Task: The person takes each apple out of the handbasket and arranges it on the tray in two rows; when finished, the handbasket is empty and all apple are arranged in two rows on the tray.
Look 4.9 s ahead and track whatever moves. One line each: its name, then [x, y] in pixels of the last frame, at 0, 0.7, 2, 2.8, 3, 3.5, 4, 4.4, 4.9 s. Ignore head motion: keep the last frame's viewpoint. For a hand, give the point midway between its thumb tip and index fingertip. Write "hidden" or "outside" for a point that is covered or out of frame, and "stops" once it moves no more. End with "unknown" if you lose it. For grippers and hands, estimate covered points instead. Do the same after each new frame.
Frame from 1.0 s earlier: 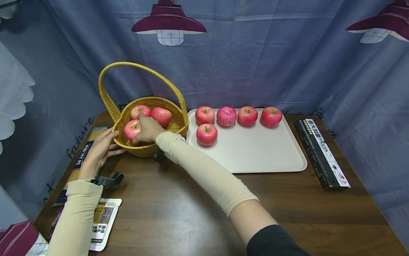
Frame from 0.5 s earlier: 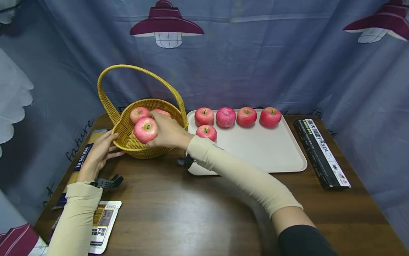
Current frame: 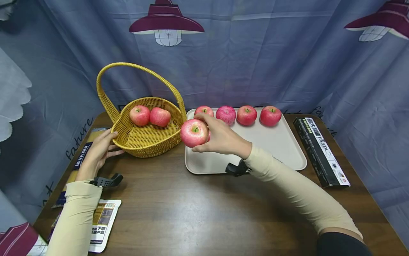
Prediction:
red apple: [194, 133] [235, 132] [231, 133] stops
red apple: [160, 117] [160, 117] [160, 117] [160, 117] [156, 116] [153, 124] stops
right hand: [196, 134] [239, 131] [236, 131] [165, 120] [157, 115] [155, 120] [152, 125] stops

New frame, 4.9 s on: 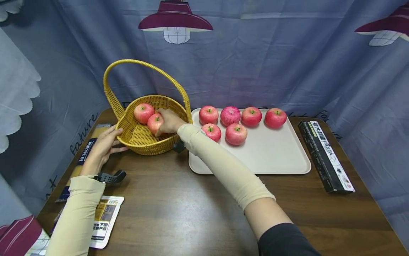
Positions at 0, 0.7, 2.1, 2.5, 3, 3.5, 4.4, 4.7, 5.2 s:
red apple: [156, 124] [164, 127] [263, 134] [261, 135] stops
right hand: [159, 123] [165, 127] [265, 132] [263, 133] [264, 134] [266, 132] [183, 128] [157, 116] [147, 98]

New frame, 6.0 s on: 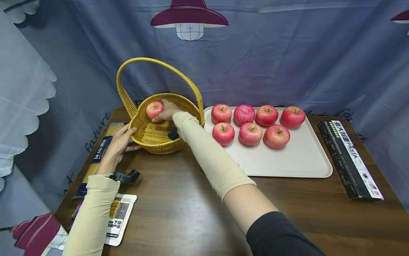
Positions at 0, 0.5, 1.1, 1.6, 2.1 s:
red apple: [155, 111] [154, 113] [152, 108] [170, 123] hidden
right hand: [160, 109] [159, 111] [156, 109] [175, 124] unknown

